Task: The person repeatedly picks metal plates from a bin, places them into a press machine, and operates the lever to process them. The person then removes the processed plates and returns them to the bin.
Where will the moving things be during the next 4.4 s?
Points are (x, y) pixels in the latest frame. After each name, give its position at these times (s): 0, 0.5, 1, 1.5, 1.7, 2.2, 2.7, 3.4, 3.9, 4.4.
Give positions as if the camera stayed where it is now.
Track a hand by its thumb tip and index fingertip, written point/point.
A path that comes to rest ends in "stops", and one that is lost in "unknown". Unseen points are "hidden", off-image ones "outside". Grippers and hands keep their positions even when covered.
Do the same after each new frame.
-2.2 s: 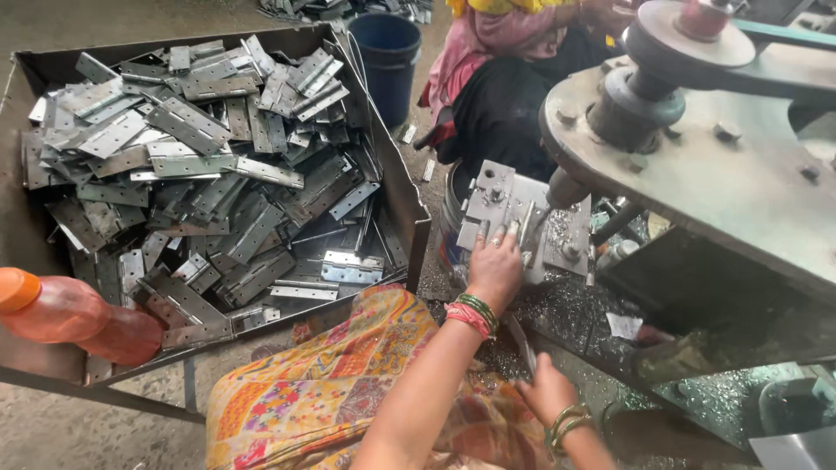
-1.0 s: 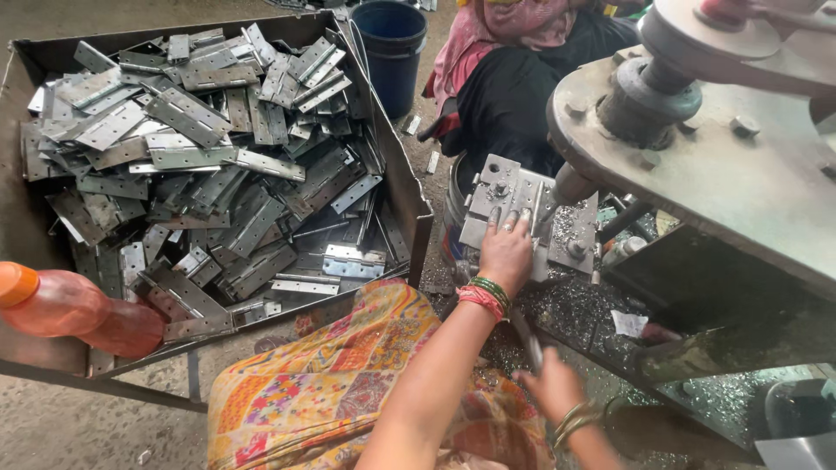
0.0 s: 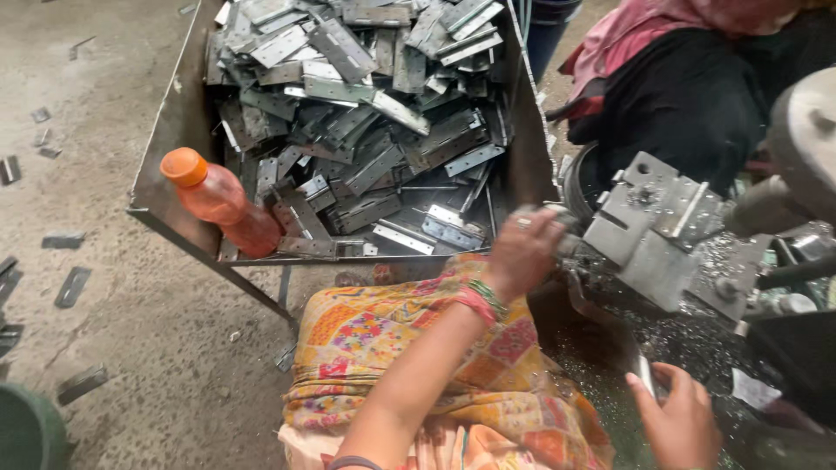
bent metal lever: (624, 342) (614, 342) (616, 343) (611, 341) (614, 340) (614, 339) (620, 348) (612, 346) (605, 350) (604, 348)
steel hinge plate: (452, 228) (452, 228) (435, 228) (416, 219) (420, 218) (567, 217) (644, 271) (657, 239) (659, 231) (669, 214)
left hand: (554, 242)/(562, 226) (425, 237)/(437, 203) (421, 241)/(429, 200) (425, 240)/(437, 229) (432, 244)/(436, 236) (578, 243)/(576, 236) (631, 306)/(631, 280) (646, 279)/(638, 258) (637, 271)/(637, 259) (645, 260)/(644, 251)
right hand: (633, 382)/(662, 375) (624, 390)/(649, 378) (623, 389)/(649, 379) (619, 384)/(642, 373) (619, 379)/(643, 370) (613, 374)/(633, 367) (596, 373)/(638, 374) (593, 397)/(623, 395) (587, 397)/(614, 397) (588, 394)/(615, 396)

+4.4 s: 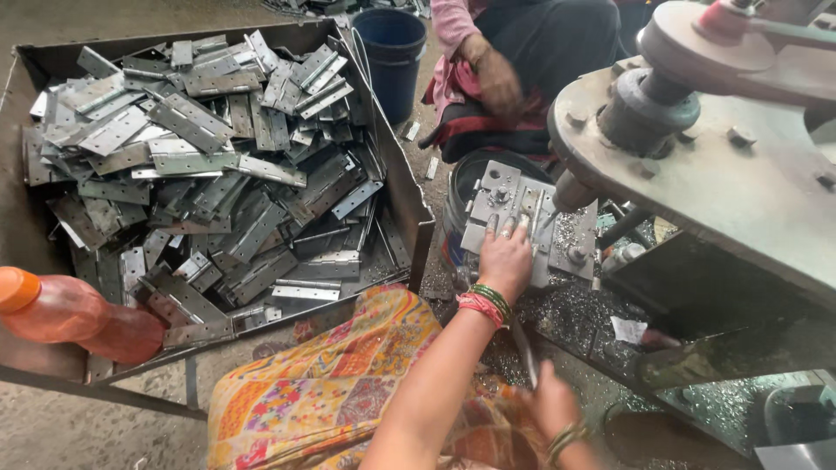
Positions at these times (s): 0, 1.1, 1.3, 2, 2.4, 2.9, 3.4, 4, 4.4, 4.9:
bent metal lever: (520, 339) (527, 330) (525, 335) (530, 334) (517, 355) (516, 358) (522, 346) stops
steel hinge plate: (533, 209) (530, 269) (551, 262) (531, 261) (529, 250) (528, 234) (535, 220) (531, 222) (534, 203) (535, 207)
left hand: (524, 254)/(523, 246) (517, 300)/(520, 287) (545, 274)/(538, 271) (528, 291)/(515, 266) (518, 279)/(516, 262) (520, 263)/(517, 252) (522, 252)/(520, 240) (519, 263)/(518, 255) (521, 258)/(518, 250) (526, 253)/(518, 239)
right hand: (517, 387)/(540, 380) (537, 355)/(562, 339) (540, 357)/(564, 339) (536, 360)/(556, 342) (515, 391)/(535, 379) (515, 389)/(532, 385) (517, 381)/(539, 373) (519, 394)/(540, 383) (517, 391)/(540, 387) (513, 394)/(537, 395)

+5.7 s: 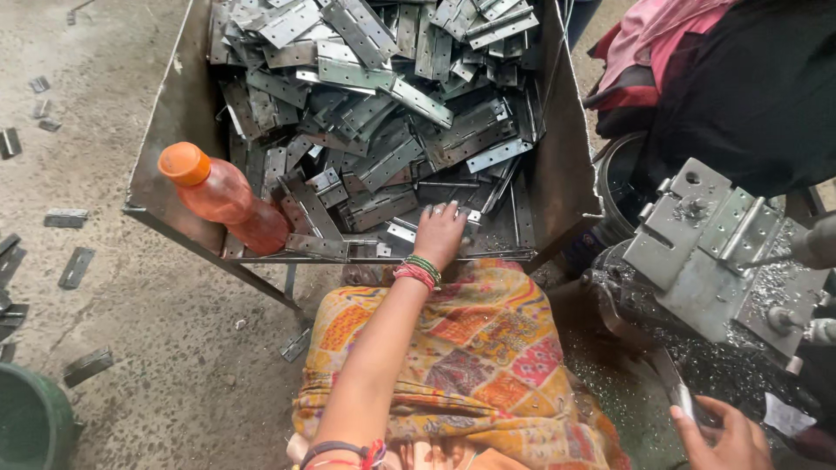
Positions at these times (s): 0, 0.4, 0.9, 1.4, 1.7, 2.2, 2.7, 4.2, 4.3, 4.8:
bent metal lever: (662, 368) (664, 373) (652, 351) (644, 361) (624, 372) (647, 360) (632, 365) (659, 365) stops
steel hinge plate: (456, 218) (462, 212) (598, 200) (708, 282) (721, 268) (715, 271) (716, 257) (769, 306) (760, 284) (707, 289)
left hand: (461, 231)/(465, 214) (459, 217)/(467, 211) (567, 219)/(577, 202) (685, 315)/(673, 286) (690, 303)/(686, 275) (673, 304)/(678, 285) (678, 286)/(681, 276) (725, 318)/(726, 311) (734, 305)/(736, 293) (679, 320)/(679, 285)
right hand: (675, 416)/(705, 406) (675, 423)/(702, 413) (630, 400)/(673, 369) (623, 398)/(665, 372) (609, 409)/(642, 395) (627, 391)/(669, 395) (610, 403)/(644, 404) (675, 379)/(714, 376) (673, 379)/(710, 377) (633, 388)/(669, 398)

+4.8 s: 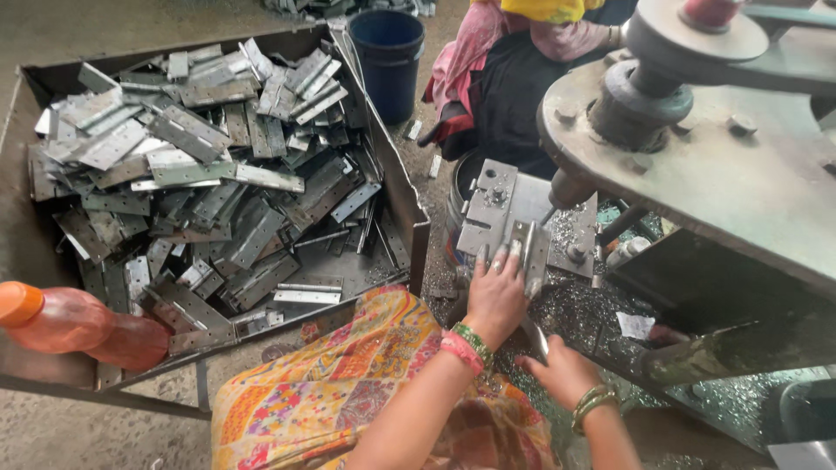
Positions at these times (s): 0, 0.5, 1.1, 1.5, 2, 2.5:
steel hinge plate: (528, 255) (526, 242) (527, 208) (527, 208) (528, 200) (524, 194)
left hand: (525, 287)/(515, 258) (524, 267)/(516, 253) (523, 247)/(520, 232) (522, 251)/(520, 234) (519, 246)/(519, 236) (491, 262)/(494, 246)
right hand: (521, 359)/(554, 354) (526, 376)/(548, 363) (520, 371)/(548, 361) (519, 371)/(549, 358) (520, 369)/(548, 361) (529, 371)/(555, 366)

